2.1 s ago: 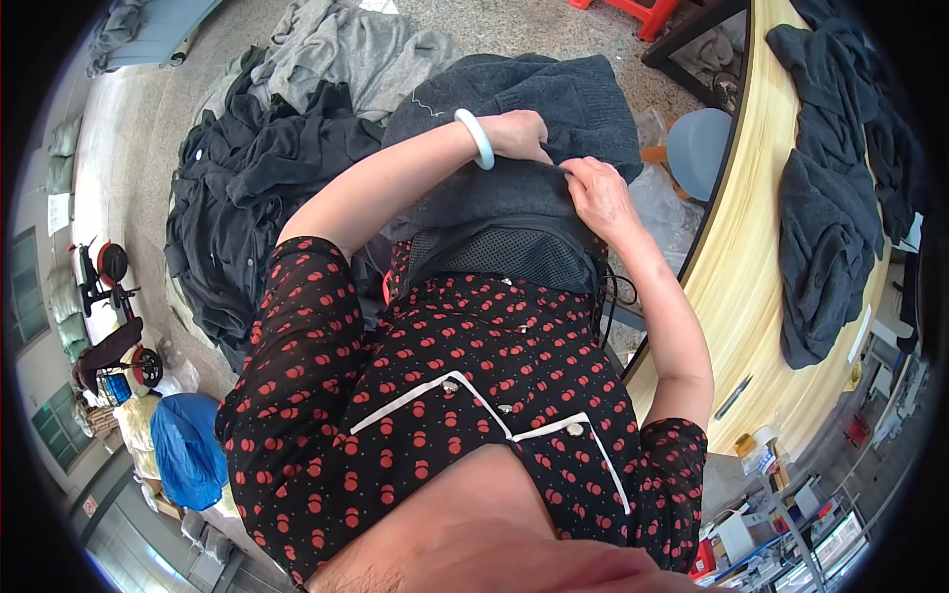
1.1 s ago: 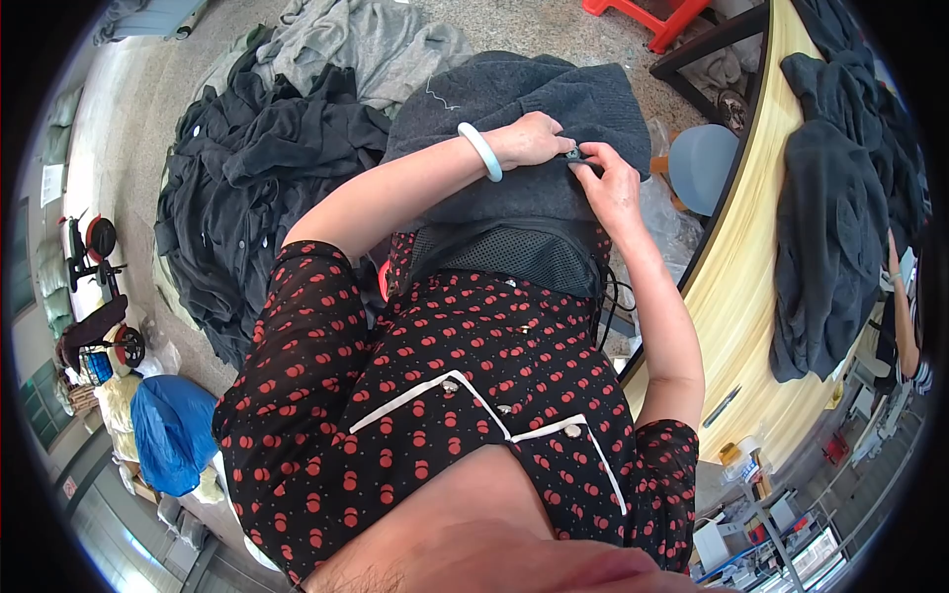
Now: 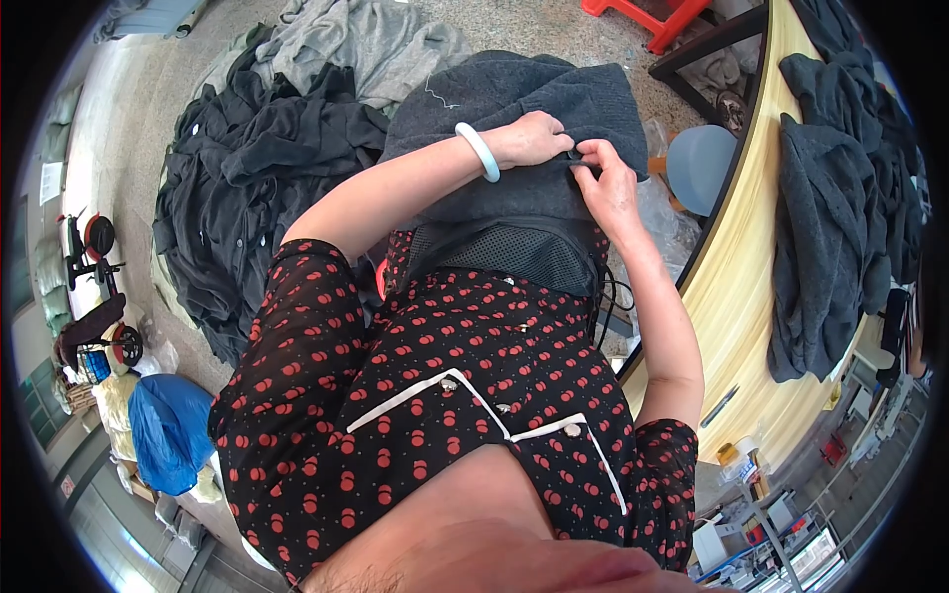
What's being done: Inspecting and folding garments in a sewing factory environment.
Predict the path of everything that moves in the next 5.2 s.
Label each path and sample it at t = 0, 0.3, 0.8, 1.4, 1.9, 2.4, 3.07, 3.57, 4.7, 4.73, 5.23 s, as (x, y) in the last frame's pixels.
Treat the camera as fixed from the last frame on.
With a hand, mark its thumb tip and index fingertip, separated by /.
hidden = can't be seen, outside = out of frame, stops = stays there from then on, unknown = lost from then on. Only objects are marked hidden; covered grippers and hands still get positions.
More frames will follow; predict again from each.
dark grey buttoned knit cardigan: (519, 126) (519, 124) (518, 125) (514, 126) (496, 134) (492, 136) (493, 138) (497, 136) (476, 143) (473, 144) (496, 148)
left hand: (573, 144)/(559, 149) (572, 162)/(554, 151) (561, 163)/(554, 151) (571, 170)/(561, 159) (460, 136)/(448, 148) (478, 174)/(474, 156) (476, 155)/(477, 163) (476, 173)/(461, 160) (430, 152)/(429, 160) (423, 152)/(424, 161) (431, 202)/(431, 162)
right hand: (579, 166)/(581, 153) (586, 167)/(587, 147) (583, 169)/(585, 156) (587, 164)/(592, 154) (520, 167)/(522, 151) (500, 180)/(491, 171) (490, 171)/(487, 157) (494, 167)/(496, 152) (487, 153)/(489, 140) (481, 156)/(483, 142) (564, 126)/(560, 99)

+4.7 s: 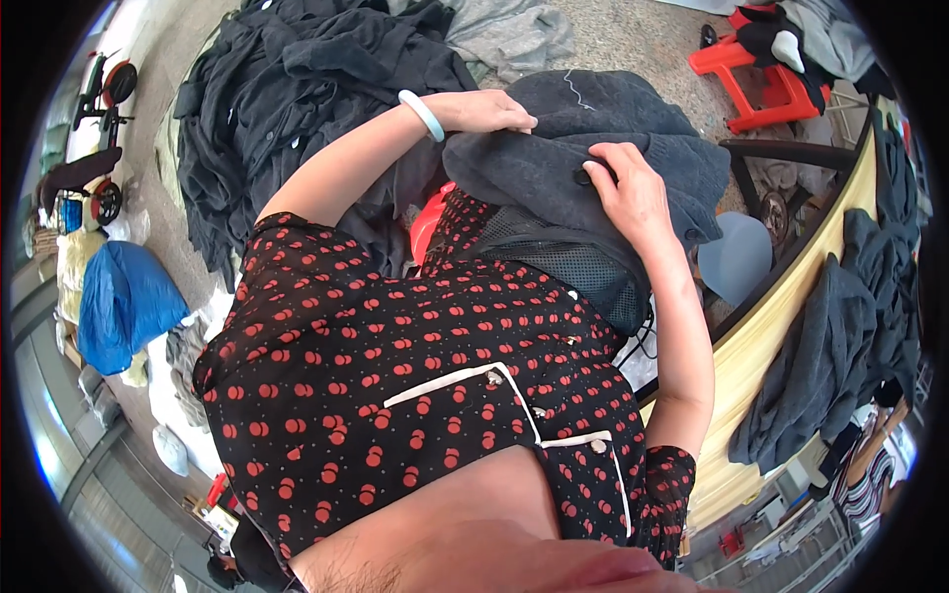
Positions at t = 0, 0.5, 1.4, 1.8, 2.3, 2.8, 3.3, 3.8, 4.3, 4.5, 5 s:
dark grey buttoned knit cardigan: (587, 148) (596, 161) (591, 146) (586, 151) (605, 159) (602, 157) (602, 161) (607, 163) (608, 158) (609, 155) (602, 163)
left hand: (535, 131)/(523, 137) (514, 180)/(524, 140) (508, 132)/(502, 115) (495, 142)/(493, 121) (558, 191)/(569, 159) (587, 181)/(590, 150) (600, 175)/(590, 149) (599, 161)/(593, 163) (595, 171)/(577, 158) (593, 174)/(579, 156) (588, 173)/(590, 161)
right hand: (595, 165)/(599, 152) (677, 179)/(685, 154) (603, 176)/(619, 135) (662, 213)/(672, 185) (665, 204)/(673, 178) (600, 210)/(608, 190) (610, 201)/(609, 189) (599, 181)/(611, 171) (607, 178)/(612, 178) (608, 178)/(612, 178) (617, 194)/(616, 192)

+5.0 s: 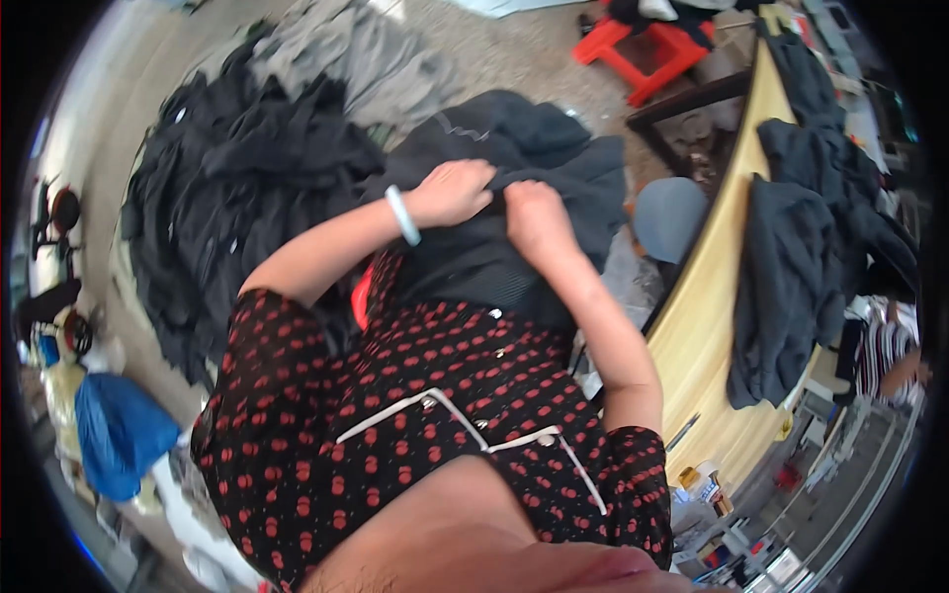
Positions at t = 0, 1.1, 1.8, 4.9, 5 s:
dark grey buttoned knit cardigan: (504, 181) (342, 102) (232, 199) hidden hidden
dark grey buttoned knit cardigan: (786, 282) (786, 282) (778, 280) (776, 114) (693, 84)
left hand: (482, 195)/(481, 183) (223, 112)/(227, 94) (189, 77)/(194, 76) unknown
right hand: (514, 203)/(514, 202) (587, 155)/(603, 126) (818, 299)/(831, 304) (895, 217)/(900, 192) (839, 170)/(850, 126)

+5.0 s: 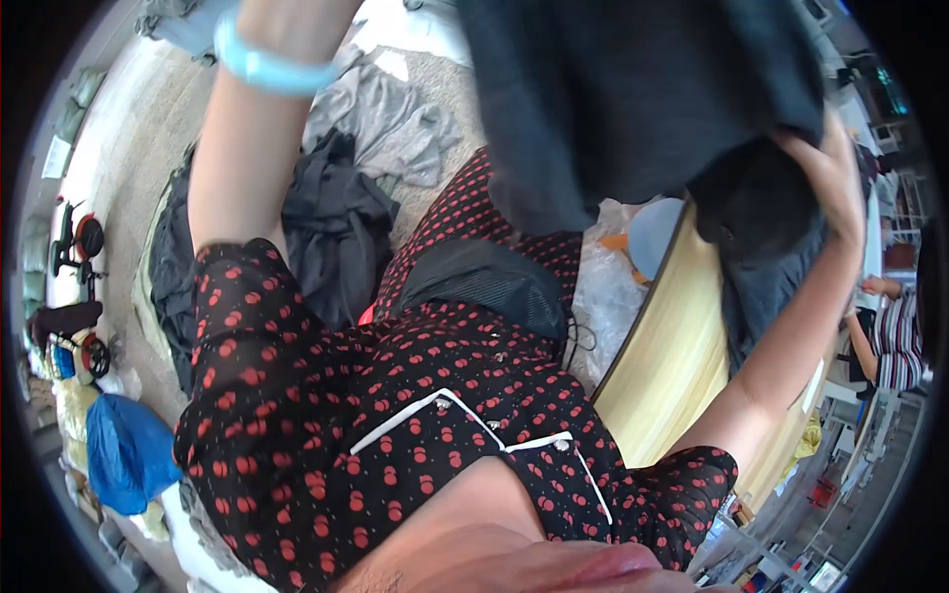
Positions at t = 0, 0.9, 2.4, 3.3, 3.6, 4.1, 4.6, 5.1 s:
dark grey buttoned knit cardigan: (652, 104) (430, 160) (512, 198) (517, 213) (526, 210) (530, 213) (533, 206) (526, 210)
right hand: (782, 137)/(787, 93) (436, 231)/(441, 195) (567, 227)/(559, 215) (564, 254)/(561, 240) (603, 224)/(597, 211) (537, 242)/(544, 237) (512, 249)/(514, 226) (579, 255)/(574, 237)

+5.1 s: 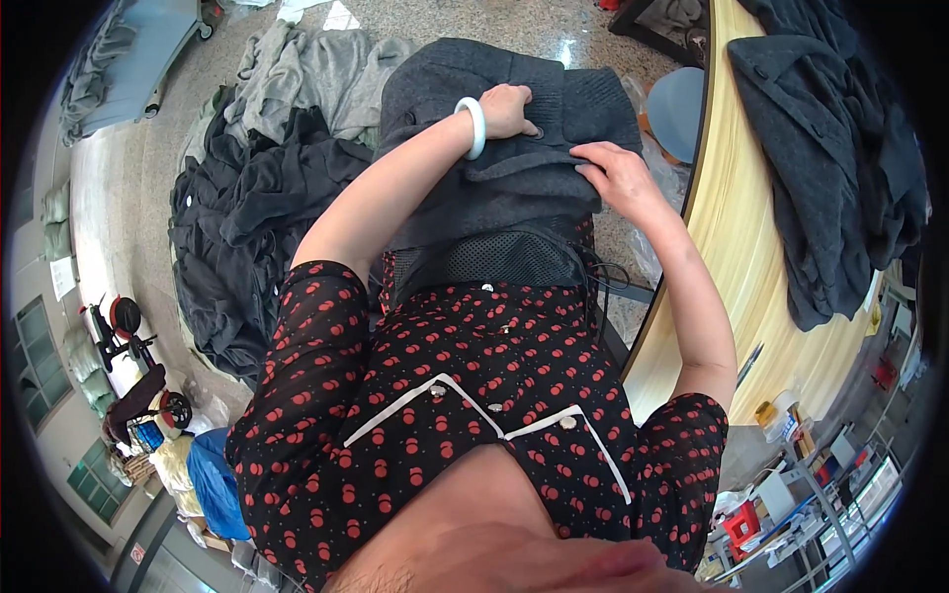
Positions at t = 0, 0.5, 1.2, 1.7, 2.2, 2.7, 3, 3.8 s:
left hand: (535, 130)/(525, 100) (564, 76)/(551, 71) (576, 115)/(568, 113) (592, 98)/(597, 110) (589, 128)/(578, 111) (582, 128)/(585, 114) (599, 133)/(600, 117) (524, 137)/(494, 92)
right hand: (587, 173)/(575, 151) (630, 123)/(617, 101) (644, 137)/(636, 120) (608, 126)/(608, 94) (616, 126)/(616, 102) (627, 133)/(622, 114) (626, 127)/(617, 115) (760, 109)/(727, 73)

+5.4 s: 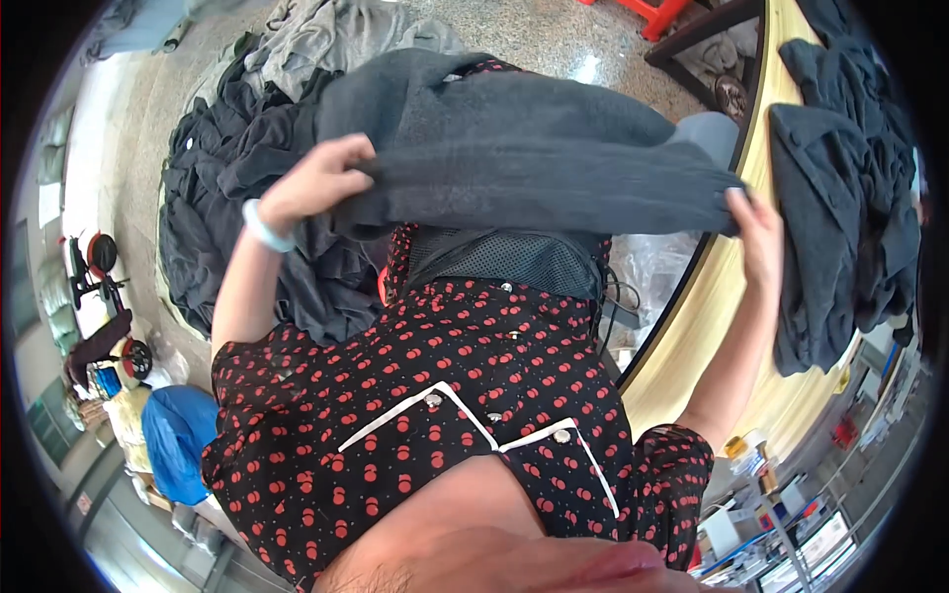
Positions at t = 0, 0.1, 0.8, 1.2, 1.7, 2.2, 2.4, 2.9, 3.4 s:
dark grey buttoned knit cardigan: (526, 156) (520, 157) (545, 155) stops
left hand: (353, 181)/(359, 166) (377, 202)/(381, 185) (607, 171)/(584, 150) (590, 170)/(590, 147) (590, 182)/(583, 146) (600, 170)/(585, 169) (596, 183)/(580, 164) (586, 179)/(578, 166) (597, 186)/(591, 176)
right hand: (749, 197)/(743, 191) (689, 201)/(696, 203) (596, 207)/(613, 197) (603, 202)/(607, 188) (596, 204)/(598, 191) (606, 191)/(611, 175) (608, 191)/(613, 171) (610, 190)/(613, 174) (619, 186)/(620, 180)

